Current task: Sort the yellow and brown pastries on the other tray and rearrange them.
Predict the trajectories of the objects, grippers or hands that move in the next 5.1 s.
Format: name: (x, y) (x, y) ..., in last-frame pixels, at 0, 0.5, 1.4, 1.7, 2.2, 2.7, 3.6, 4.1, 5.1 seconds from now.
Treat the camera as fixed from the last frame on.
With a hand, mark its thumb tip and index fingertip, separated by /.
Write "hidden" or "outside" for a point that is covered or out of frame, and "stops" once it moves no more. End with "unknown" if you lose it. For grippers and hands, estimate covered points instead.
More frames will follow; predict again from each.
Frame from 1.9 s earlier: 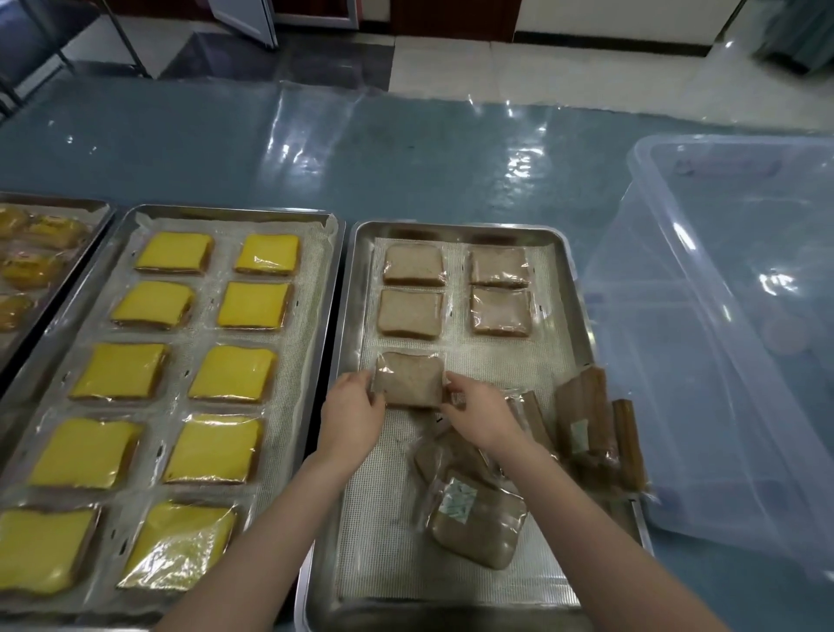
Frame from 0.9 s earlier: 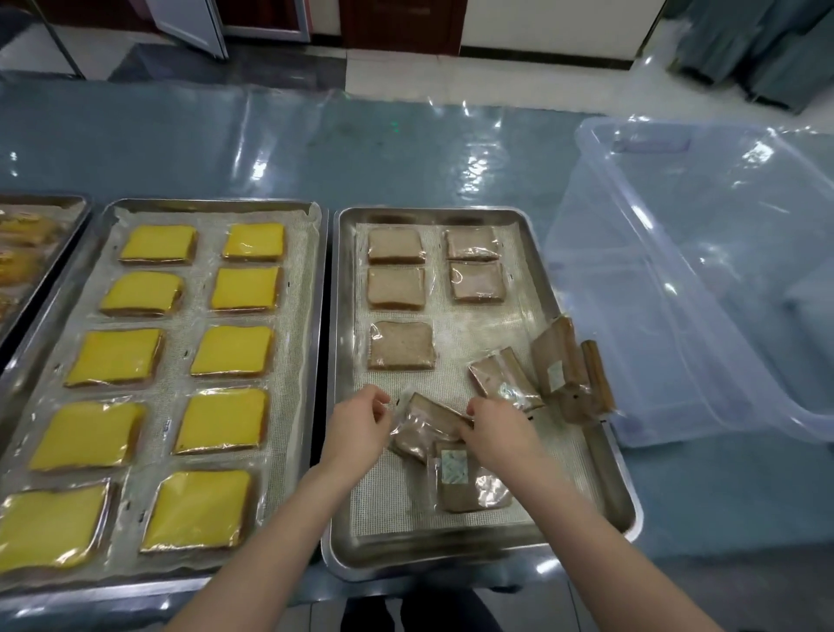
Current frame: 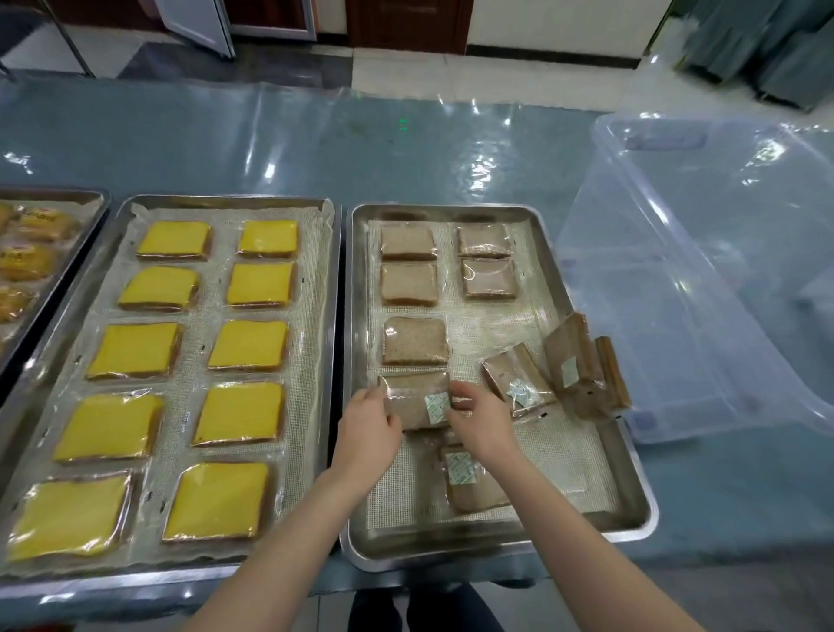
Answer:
wrapped brown pastry: (474, 478) (474, 478) (474, 478) (471, 465) (454, 442) (434, 484) (426, 487) stops
wrapped brown pastry: (517, 379) (517, 379) (517, 379) (517, 379) (517, 379) (517, 379) (516, 379) (502, 338) (499, 323)
left hand: (389, 405)/(385, 383) (388, 398)/(374, 354) (405, 419)/(398, 387) (399, 445)/(395, 421) (419, 447)/(412, 419) (409, 493)/(402, 475) (500, 385)/(494, 366) (490, 309)/(479, 297) (486, 332)/(485, 322)
right hand: (449, 408)/(448, 382) (453, 412)/(471, 365) (455, 426)/(452, 395) (510, 439)/(509, 411) (514, 437)/(512, 411) (485, 482)/(479, 472) (542, 412)/(543, 399) (522, 360)/(535, 334) (515, 336)/(526, 317)

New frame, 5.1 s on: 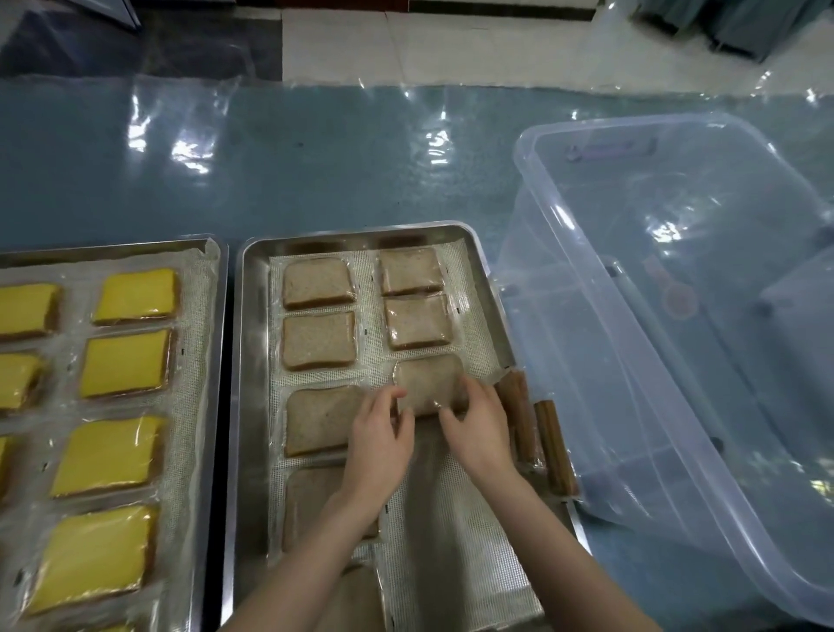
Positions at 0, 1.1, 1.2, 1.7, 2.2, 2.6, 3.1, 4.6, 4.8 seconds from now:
wrapped brown pastry: (427, 383) (441, 407) (441, 407) (441, 407) (441, 407) (437, 397) (434, 385) stops
wrapped brown pastry: (516, 414) (465, 499) (475, 514) (467, 532) (459, 499) (465, 493) stops
wrapped brown pastry: (554, 448) (554, 448) (554, 448) (554, 448) (554, 448) (554, 448) (554, 448) (533, 442) (503, 460)
left hand: (408, 406)/(407, 391) (419, 471)/(427, 464) (426, 486)/(431, 483) (426, 525)/(418, 500) (420, 477)/(408, 450) (415, 413)/(403, 387) (412, 418)/(406, 388) (477, 463)/(473, 446) (459, 436)/(454, 418)
right hand: (444, 405)/(459, 373) (499, 579)/(456, 538) (484, 590)/(448, 565) (492, 564)/(496, 510) (483, 493)/(491, 447) (453, 424)/(463, 388) (445, 406)/(454, 377) (535, 480)/(530, 429) (500, 523)/(478, 485)

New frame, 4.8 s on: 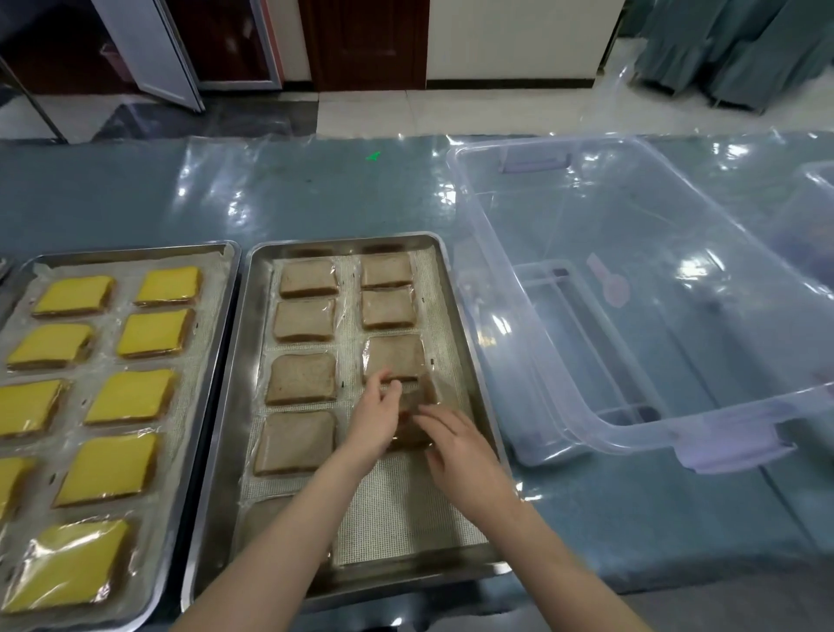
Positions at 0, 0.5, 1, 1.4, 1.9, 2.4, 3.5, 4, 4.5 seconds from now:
wrapped brown pastry: (437, 400) (448, 410) (431, 439) (409, 503) stops
left hand: (399, 378)/(399, 368) (425, 400)/(418, 365) (392, 433)/(386, 417) (374, 504)/(371, 496) (381, 503)/(367, 478) (361, 373)/(355, 349) (369, 415)/(373, 388) (383, 489)/(385, 453) (407, 535)/(396, 476)
right hand: (428, 447)/(411, 415) (449, 444)/(457, 432) (455, 473)/(464, 447) (438, 523)/(442, 472) (448, 491)/(449, 459) (406, 374)/(426, 351) (432, 421)/(434, 393) (446, 485)/(440, 447) (435, 518)/(438, 460)

